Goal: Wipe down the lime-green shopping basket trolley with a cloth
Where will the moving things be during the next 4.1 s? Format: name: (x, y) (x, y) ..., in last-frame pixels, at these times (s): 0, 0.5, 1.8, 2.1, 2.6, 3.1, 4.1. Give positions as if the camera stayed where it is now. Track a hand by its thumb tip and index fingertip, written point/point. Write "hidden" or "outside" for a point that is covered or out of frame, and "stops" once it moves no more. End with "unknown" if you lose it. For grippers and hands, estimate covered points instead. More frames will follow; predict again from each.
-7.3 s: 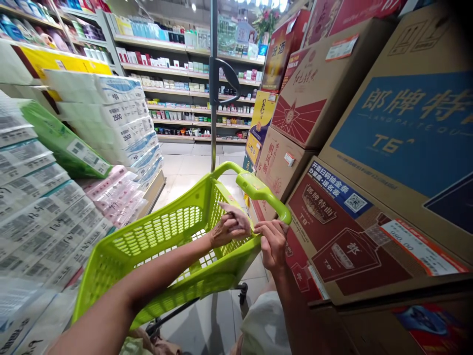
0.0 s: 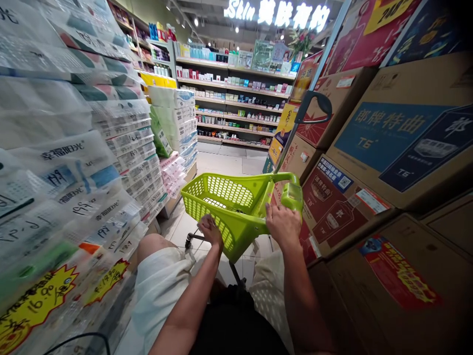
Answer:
lime-green shopping basket trolley: (233, 205) (235, 203) (249, 197) (247, 199) (243, 201) (233, 201) (235, 202)
pale pink cloth: (207, 221) (218, 221) (242, 204) (244, 224) (221, 204) (216, 202) (205, 207)
left hand: (209, 215)/(208, 215) (220, 218)/(219, 218) (250, 220)/(251, 213) (250, 233)/(253, 229) (225, 211)/(229, 203) (219, 209)/(222, 203) (209, 214)/(216, 206)
right hand: (267, 204)/(270, 213) (259, 207)/(262, 217) (266, 205)/(265, 211) (267, 206)/(264, 209) (265, 210)/(264, 214) (273, 204)/(272, 208) (250, 201)/(252, 206)

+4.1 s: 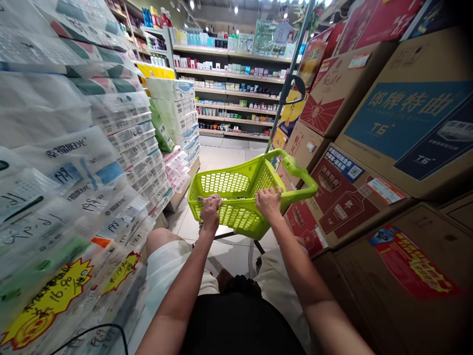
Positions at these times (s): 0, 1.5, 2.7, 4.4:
lime-green shopping basket trolley: (240, 195) (252, 192) stops
pale pink cloth: (210, 200) (203, 211) (208, 204) (209, 219)
left hand: (215, 207)/(221, 199) (203, 209)/(199, 206) (212, 204)/(206, 204) (210, 215)/(210, 220)
right hand: (255, 194)/(257, 199) (238, 203)/(241, 209) (247, 207)/(251, 212) (247, 209)/(253, 215)

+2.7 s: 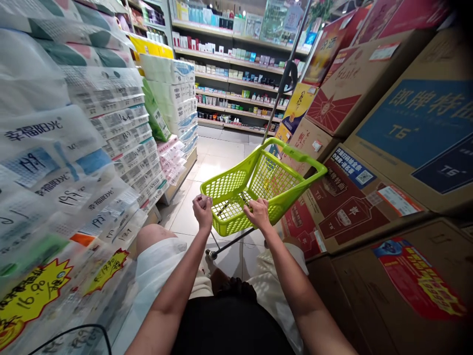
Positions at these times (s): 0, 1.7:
pale pink cloth: (204, 201) (205, 217)
left hand: (209, 202)/(202, 201) (206, 213)/(206, 218)

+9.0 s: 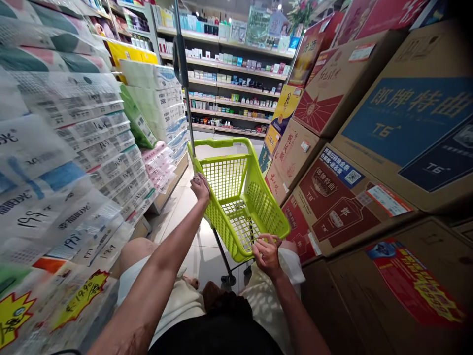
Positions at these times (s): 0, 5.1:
right hand: (255, 245)/(256, 256) (236, 235)/(240, 236)

